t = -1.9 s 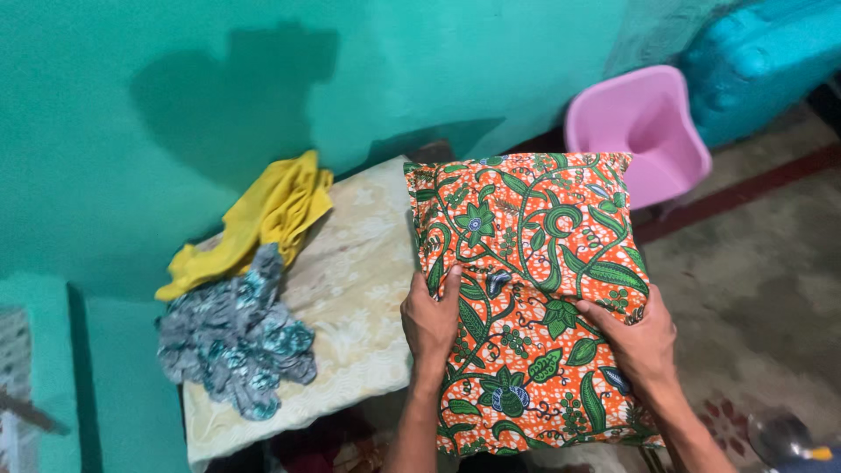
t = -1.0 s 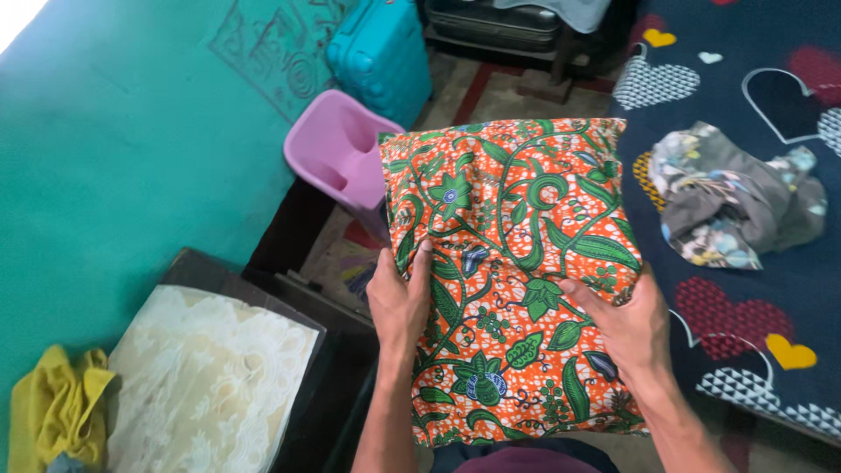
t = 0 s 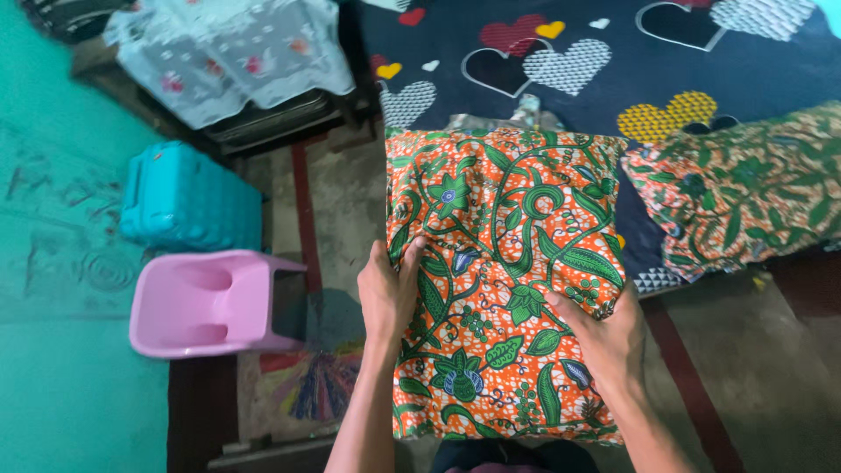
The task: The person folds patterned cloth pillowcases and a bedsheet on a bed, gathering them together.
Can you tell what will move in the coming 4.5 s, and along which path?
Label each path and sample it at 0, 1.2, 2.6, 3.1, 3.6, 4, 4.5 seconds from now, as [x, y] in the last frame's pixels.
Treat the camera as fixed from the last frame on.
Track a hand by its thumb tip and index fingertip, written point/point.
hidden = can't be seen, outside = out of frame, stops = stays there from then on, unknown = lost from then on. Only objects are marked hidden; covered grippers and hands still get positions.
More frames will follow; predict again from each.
orange and green floral pillow: [502, 279] [566, 220] [463, 269] stops
left hand: [422, 241]/[393, 266] [578, 100]/[568, 108] [537, 192]/[527, 163] [556, 216]/[542, 187] [561, 240]/[547, 211] [591, 238]/[586, 212] [692, 226]/[694, 196]
right hand: [549, 296]/[573, 267] [605, 247]/[626, 242] [595, 221]/[600, 182] [627, 266]/[627, 227] [640, 279]/[645, 241] [664, 280]/[671, 245] [753, 274]/[775, 234]

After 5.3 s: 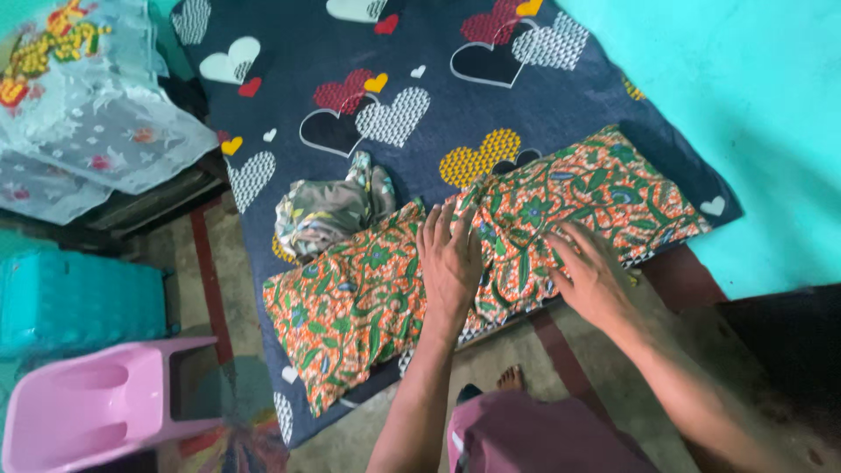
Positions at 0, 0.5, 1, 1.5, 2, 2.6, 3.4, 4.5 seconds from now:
orange and green floral pillowcase: [578, 217] [578, 217] [578, 217] [578, 217] [578, 217] [578, 217] [632, 174] [662, 191]
left hand: [475, 231]/[468, 205] [467, 246]/[460, 219] [472, 265]/[459, 239] [520, 233]/[505, 220] [533, 265]/[503, 253] [547, 255]/[540, 257] [590, 243]/[558, 234] [629, 302]/[583, 287]
right hand: [550, 268]/[547, 232] [534, 271]/[534, 238] [544, 270]/[541, 241] [614, 222]/[609, 200] [669, 242]/[658, 210] [612, 237]/[586, 209] [580, 216]/[573, 203] [573, 190]/[564, 192]

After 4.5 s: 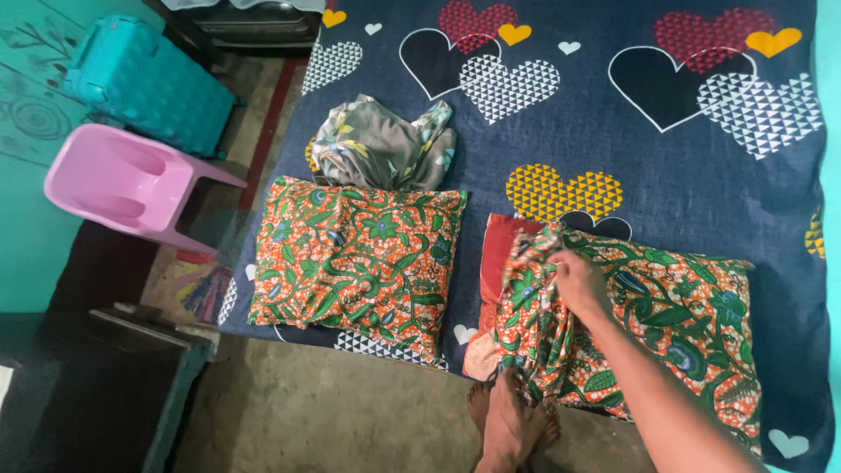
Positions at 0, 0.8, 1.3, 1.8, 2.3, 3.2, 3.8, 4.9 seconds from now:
orange and green floral pillowcase: [631, 328] [654, 333] [663, 330] [645, 335] [630, 337] [633, 341] [626, 332] [622, 313]
red and beige patchwork pillow: [497, 289] [497, 289] [497, 289] [497, 289] [497, 289] [518, 271] [515, 265] [498, 261]
left hand: [544, 406]/[512, 370] [559, 400]/[526, 363] [577, 408]/[555, 386] [557, 318]/[548, 305] [549, 238]/[550, 234] [524, 238]/[530, 228] [499, 221]/[499, 215] [484, 327]/[486, 301]
right hand: [561, 263]/[552, 259] [564, 262]/[565, 248] [577, 256]/[558, 238] [572, 246]/[581, 248] [572, 242]/[567, 237] [572, 237]/[561, 240] [579, 226]/[587, 216] [515, 358]/[530, 326]

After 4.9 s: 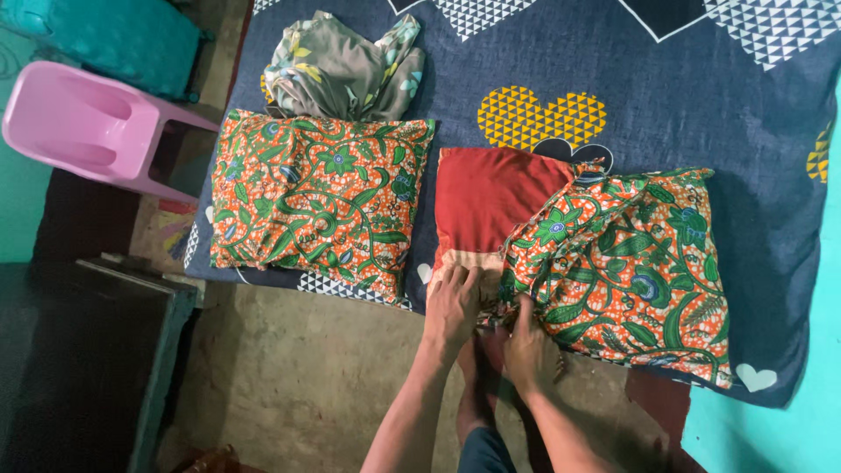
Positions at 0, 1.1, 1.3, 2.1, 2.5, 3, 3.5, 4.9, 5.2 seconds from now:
orange and green floral pillowcase: [620, 272] [649, 281] [647, 280] [642, 254] [639, 248] [651, 240] [653, 231] [676, 219] [687, 222]
red and beige patchwork pillow: [489, 226] [512, 239] [512, 239] [511, 231] [514, 228] [534, 229] [545, 216] [549, 198] [551, 199]
left hand: [472, 297]/[475, 269] [499, 293]/[491, 259] [543, 275]/[543, 257] [563, 157]/[563, 149] [551, 172]/[557, 161] [540, 174]/[541, 164] [546, 171]/[546, 160] [563, 264]/[570, 246] [558, 260]/[562, 238]
right hand: [505, 326]/[522, 293] [570, 359]/[601, 332] [600, 307]/[607, 312] [611, 167]/[604, 158] [633, 162]/[623, 155] [670, 161]/[666, 156] [700, 158]/[702, 138] [680, 317]/[678, 300] [718, 320]/[716, 303]

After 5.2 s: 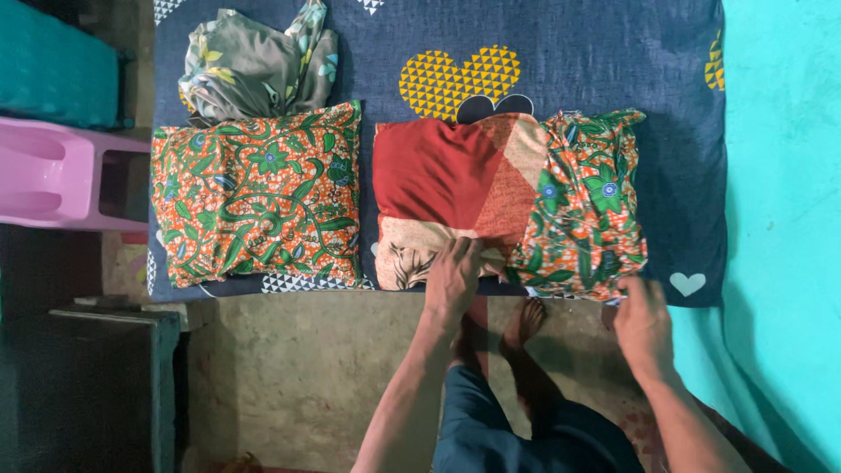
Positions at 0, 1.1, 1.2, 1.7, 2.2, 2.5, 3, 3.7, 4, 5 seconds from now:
orange and green floral pillowcase: [585, 210] [595, 222] [600, 221] [596, 236] [584, 235] [588, 240] [586, 232] [586, 232] [583, 236] [584, 227]
red and beige patchwork pillow: [460, 204] [466, 216] [469, 219] [462, 239] [458, 236] [459, 233] [460, 233] [442, 232] [445, 231] [448, 224]
left hand: [475, 262]/[477, 240] [520, 180]/[525, 167] [520, 169]/[523, 151] [520, 171]/[519, 169] [499, 181]/[500, 176] [486, 187]/[492, 180] [497, 199]/[499, 182] [498, 294]/[495, 266] [492, 295]/[497, 271] [468, 289]/[472, 274]
right hand: [627, 297]/[623, 281] [583, 173]/[606, 143] [578, 170]/[602, 139] [583, 157]/[597, 156] [594, 150]/[609, 150] [615, 152]/[626, 149] [611, 195]/[654, 170] [541, 317]/[556, 298] [565, 317]/[561, 297] [611, 296]/[613, 292]

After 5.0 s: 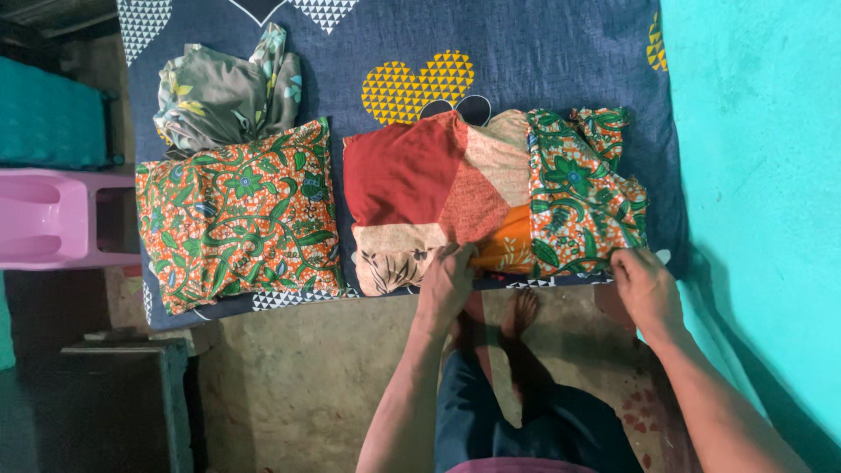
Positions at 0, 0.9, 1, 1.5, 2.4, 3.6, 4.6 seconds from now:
orange and green floral pillowcase: [585, 197] [607, 187] [607, 187] [617, 189] [611, 200] [626, 204] [639, 201]
red and beige patchwork pillow: [447, 201] [473, 191] [473, 191] [474, 195] [467, 198] [476, 192] [486, 174]
left hand: [471, 265]/[474, 250] [533, 173]/[522, 155] [545, 150]/[535, 124] [543, 137]/[530, 117] [522, 170]/[511, 146] [537, 230]/[538, 223] [547, 223]/[555, 213]
right hand: [615, 266]/[617, 260] [625, 159]/[628, 142] [616, 132]/[616, 108] [595, 113]/[595, 105] [619, 194]/[633, 176] [661, 261]/[671, 254] [622, 237]/[635, 215]

